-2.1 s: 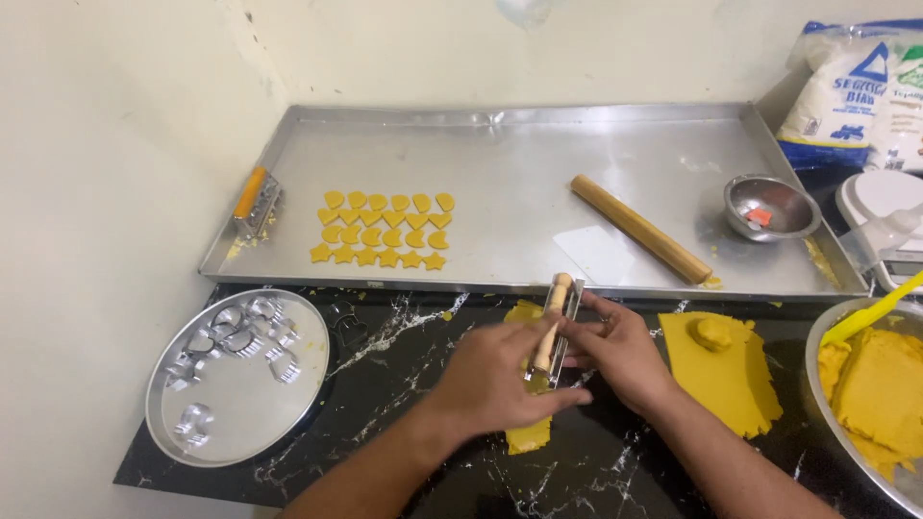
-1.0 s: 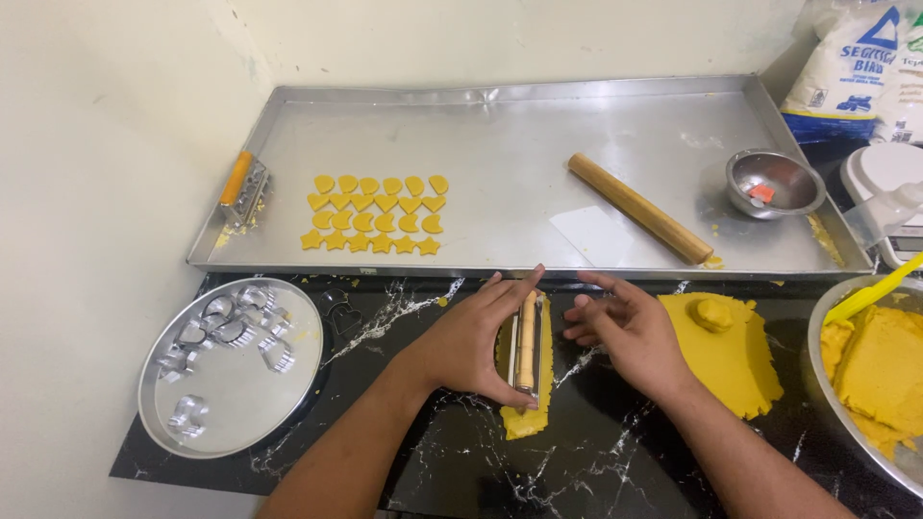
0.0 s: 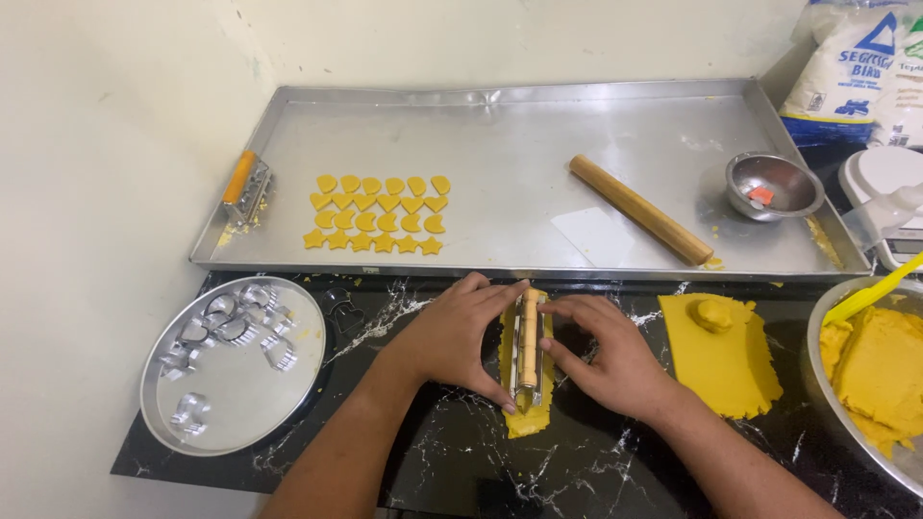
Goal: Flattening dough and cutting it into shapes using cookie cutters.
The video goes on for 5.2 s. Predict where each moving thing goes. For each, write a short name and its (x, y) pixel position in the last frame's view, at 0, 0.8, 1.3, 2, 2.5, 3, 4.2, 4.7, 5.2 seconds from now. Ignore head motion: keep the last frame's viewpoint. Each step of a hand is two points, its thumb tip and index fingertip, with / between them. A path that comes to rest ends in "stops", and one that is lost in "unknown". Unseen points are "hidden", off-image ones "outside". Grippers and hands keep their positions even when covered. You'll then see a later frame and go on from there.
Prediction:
left hand: (505, 415)/(522, 281) (506, 412)/(521, 285) (530, 398)/(531, 286) (515, 408)/(520, 284) (511, 396)/(518, 312) (512, 399)/(516, 316) (515, 402)/(514, 330) (521, 418)/(496, 349) (524, 425)/(509, 361)
right hand: (546, 349)/(541, 310) (537, 376)/(534, 362) (538, 374)/(540, 368) (549, 342)/(543, 309) (548, 350)/(544, 325) (547, 353)/(543, 335) (547, 363)/(548, 354) (541, 377)/(545, 366) (540, 382)/(549, 374)

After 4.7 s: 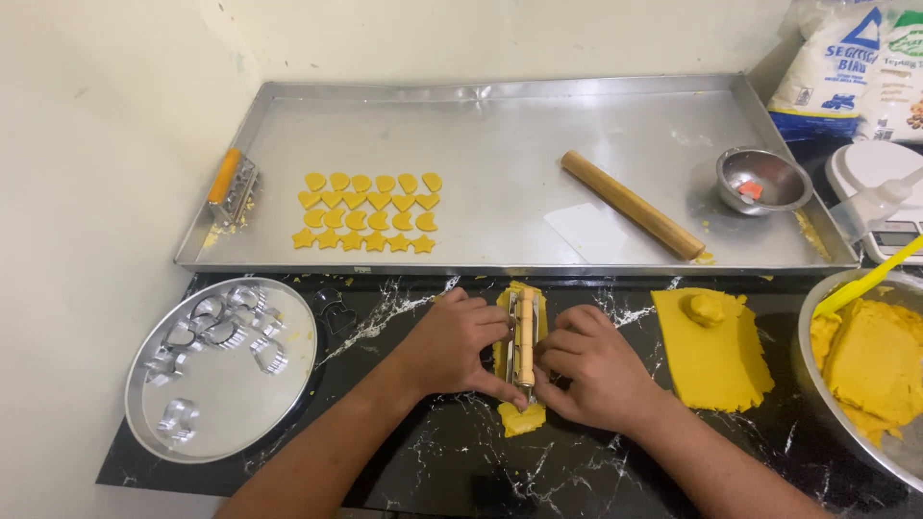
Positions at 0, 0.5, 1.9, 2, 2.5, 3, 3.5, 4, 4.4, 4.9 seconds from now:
left hand: (517, 417)/(492, 348) (521, 424)/(505, 359) (502, 406)/(502, 376) (505, 402)/(508, 354) (504, 402)/(508, 346) (508, 388)/(508, 340) (511, 389)/(511, 324) (501, 373)/(506, 312) (535, 403)/(542, 302) (547, 392)/(535, 357)
right hand: (537, 375)/(541, 365) (537, 381)/(545, 372) (541, 406)/(542, 388) (542, 396)/(549, 366) (541, 397)/(540, 351) (545, 379)/(540, 350) (545, 384)/(534, 332) (551, 368)/(541, 306) (551, 408)/(547, 267) (614, 339)/(577, 254)

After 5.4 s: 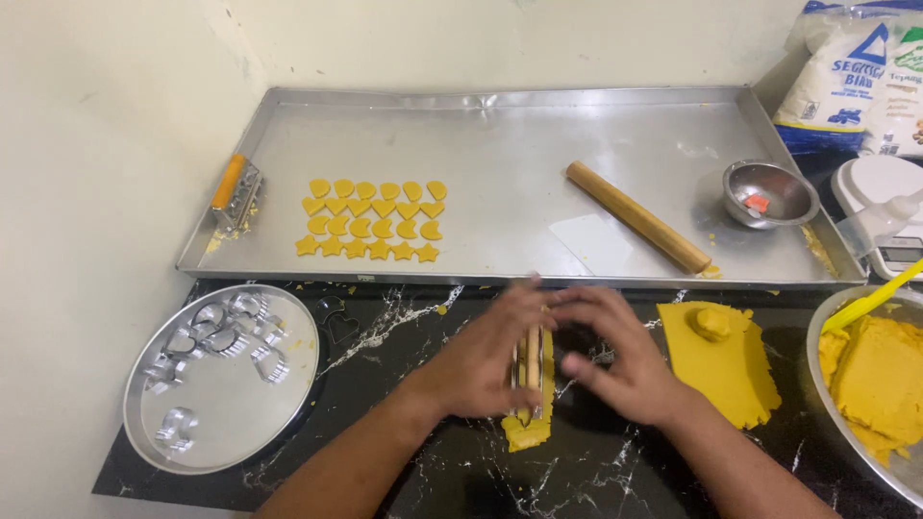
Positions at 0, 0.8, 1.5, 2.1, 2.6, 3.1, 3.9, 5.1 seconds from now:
left hand: (551, 410)/(550, 332) (504, 378)/(507, 297) (507, 420)/(517, 316) (509, 416)/(512, 318) (501, 410)/(510, 310) (508, 406)/(511, 340) (513, 384)/(509, 354) (504, 404)/(497, 389)
right hand: (570, 349)/(564, 309) (538, 437)/(514, 341) (536, 417)/(539, 280) (537, 420)/(537, 280) (526, 418)/(545, 277) (557, 405)/(552, 348) (540, 391)/(538, 377) (540, 414)/(536, 402)

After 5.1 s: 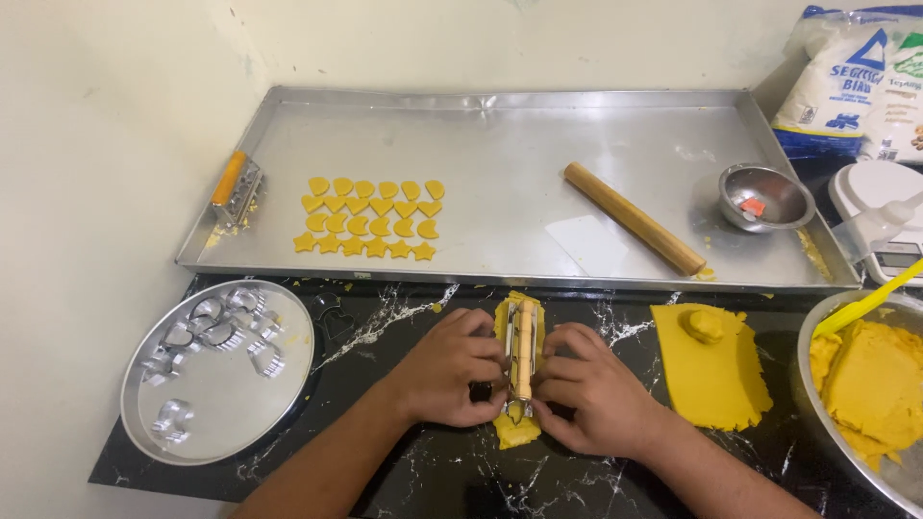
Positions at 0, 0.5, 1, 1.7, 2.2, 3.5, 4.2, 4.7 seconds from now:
left hand: (502, 399)/(496, 384) (502, 381)/(502, 366) (511, 344)/(509, 320) (511, 348)/(506, 332) (509, 364)/(501, 353) (498, 402)/(495, 395) (501, 383)/(502, 365) (511, 369)/(512, 329)
right hand: (538, 409)/(534, 397) (540, 388)/(544, 382) (541, 349)/(541, 332) (541, 359)/(544, 349) (535, 375)/(549, 371) (539, 413)/(544, 408) (542, 376)/(538, 365) (543, 351)/(544, 339)

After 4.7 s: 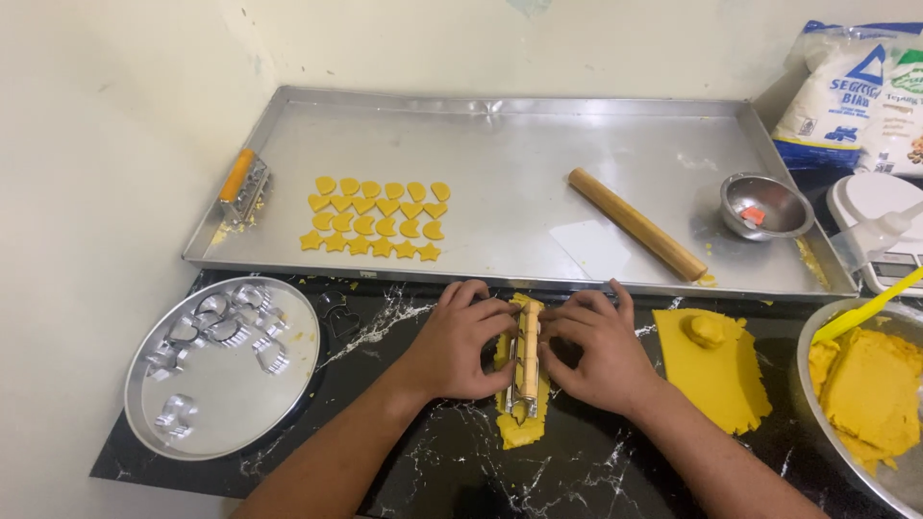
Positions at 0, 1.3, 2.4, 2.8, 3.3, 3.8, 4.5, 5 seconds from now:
metal multi-shape cutter with pale wooden handle: (526, 356) (524, 352) (362, 287) (254, 201) stops
left hand: (512, 368)/(513, 328) (525, 412)/(538, 330) (387, 340)/(380, 247) (296, 227)/(280, 160) (280, 235)/(291, 172) (277, 222)/(254, 201) (263, 212)/(223, 189) (272, 217)/(231, 175)
right hand: (544, 351)/(545, 338) (560, 339)/(555, 315) stops

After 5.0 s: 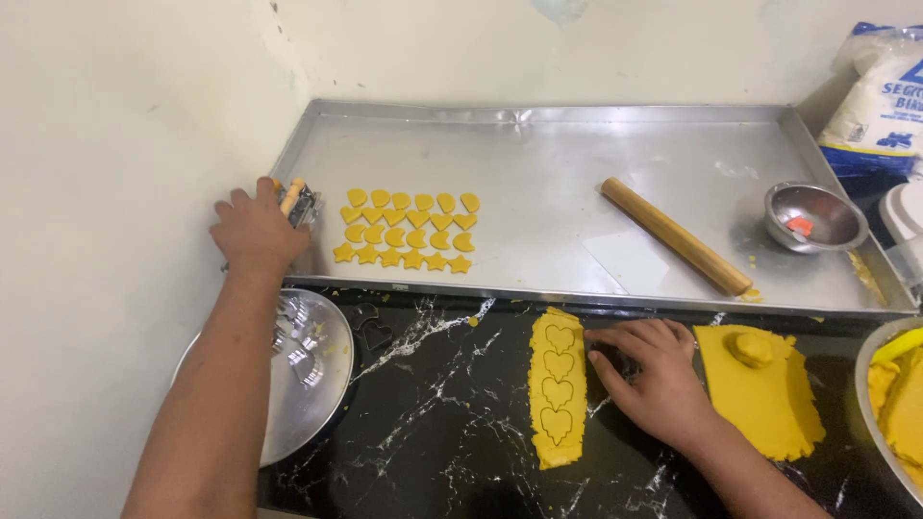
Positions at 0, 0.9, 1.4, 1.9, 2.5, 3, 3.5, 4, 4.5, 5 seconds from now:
metal multi-shape cutter with orange handle: (277, 189) (272, 216) stops
narrow strip of yellow dough: (558, 386) (560, 388) (562, 391) (559, 389) (558, 390) (557, 389) (557, 389) (557, 391) (563, 388) (582, 358)
left hand: (308, 232)/(270, 192) (544, 324)/(553, 300) (565, 329)/(569, 312) (554, 347)/(572, 305) (540, 355)/(558, 321) (537, 375)/(558, 328) (533, 385)/(558, 330) (520, 389)/(550, 338) (538, 390)/(564, 343) (568, 353)/(583, 319)
right hand: (597, 360)/(591, 335) (569, 327)/(575, 318) (572, 329)/(576, 318) (581, 334)/(575, 317) (575, 359)/(561, 329) (575, 371)/(556, 326) (575, 388)/(548, 330) (584, 396)/(554, 342) (591, 384)/(567, 337) (609, 362)/(593, 323)

